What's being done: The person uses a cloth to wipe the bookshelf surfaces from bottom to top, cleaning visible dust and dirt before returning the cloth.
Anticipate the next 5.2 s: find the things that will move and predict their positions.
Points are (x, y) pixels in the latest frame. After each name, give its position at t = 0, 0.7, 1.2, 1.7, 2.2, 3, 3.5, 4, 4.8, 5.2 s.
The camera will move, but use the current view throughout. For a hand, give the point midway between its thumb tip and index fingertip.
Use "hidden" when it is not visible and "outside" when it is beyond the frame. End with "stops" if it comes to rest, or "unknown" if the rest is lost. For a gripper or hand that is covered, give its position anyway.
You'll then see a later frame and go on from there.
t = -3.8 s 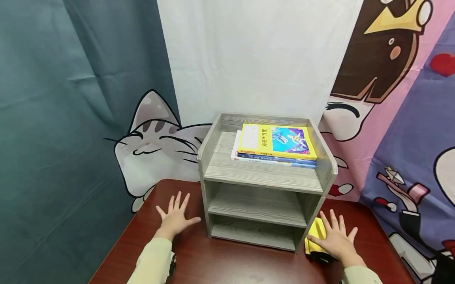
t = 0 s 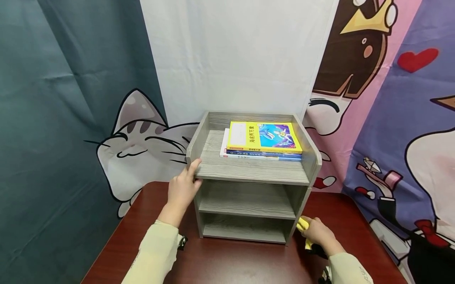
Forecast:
yellow and black cloth: (309, 234) (309, 250) (301, 254) (291, 253) (281, 237) (276, 234) (275, 235) stops
left hand: (198, 169) (198, 169) (198, 169) (198, 169) (198, 169) (198, 169) (198, 169) (197, 169) (194, 166) (192, 163)
right hand: (303, 229) (304, 246) (294, 252) (280, 248) (275, 236) (274, 233) (267, 235) stops

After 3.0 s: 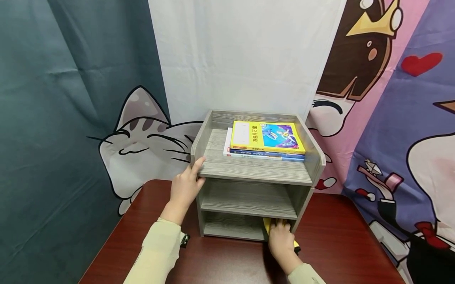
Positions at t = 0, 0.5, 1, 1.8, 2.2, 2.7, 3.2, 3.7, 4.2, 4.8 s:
yellow and black cloth: (277, 234) (276, 234) (275, 234) (273, 232) (273, 232) (273, 232) (268, 230) (266, 231) (263, 230) (261, 230)
right hand: (275, 233) (267, 234) (267, 237) (267, 234) (266, 235) (266, 235) (261, 234) (260, 233) (257, 232) (254, 232)

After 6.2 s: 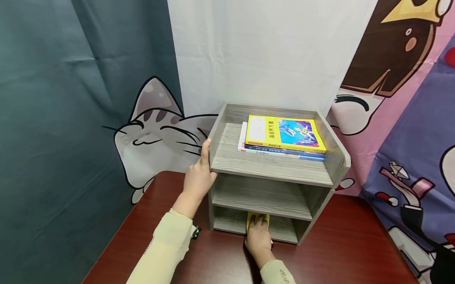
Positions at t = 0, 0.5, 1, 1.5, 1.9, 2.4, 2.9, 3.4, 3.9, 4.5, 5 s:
yellow and black cloth: (258, 225) (256, 225) (256, 225) (251, 224) (249, 223) (244, 223) (238, 222) (233, 221) (228, 220) (225, 220) (222, 220)
right hand: (252, 227) (250, 226) (249, 226) (245, 226) (243, 226) (238, 224) (231, 223) (226, 222) (221, 221) (218, 223) (217, 223)

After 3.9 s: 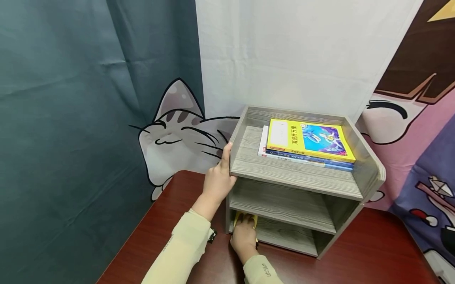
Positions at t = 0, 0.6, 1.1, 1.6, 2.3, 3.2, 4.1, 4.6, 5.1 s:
yellow and black cloth: (245, 225) (242, 224) (238, 224) (232, 227) (232, 228) (235, 227) (247, 229) (265, 235) (284, 240)
right hand: (238, 225) (234, 226) (233, 227) (232, 223) (235, 223) (233, 222) (247, 225) (266, 229) (286, 233)

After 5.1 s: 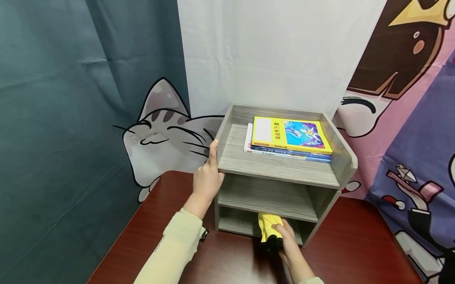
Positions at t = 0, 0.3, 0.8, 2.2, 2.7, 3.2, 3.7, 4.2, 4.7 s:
yellow and black cloth: (270, 231) (280, 233) (289, 235) (304, 235) (299, 235) (291, 236) (312, 249) (322, 205) (324, 204)
right hand: (272, 225) (283, 226) (292, 226) (301, 232) (297, 235) (290, 237) (305, 243) (320, 211) (322, 205)

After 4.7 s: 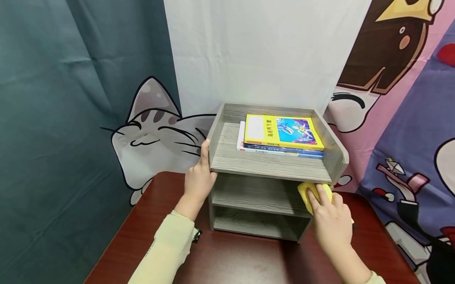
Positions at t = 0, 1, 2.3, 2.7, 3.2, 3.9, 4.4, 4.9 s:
yellow and black cloth: (317, 200) (306, 202) (298, 208) (297, 208) (292, 207) (282, 205) (275, 205) (269, 205)
right hand: (315, 201) (302, 205) (300, 205) (296, 205) (289, 204) (276, 204) (269, 203) (263, 202)

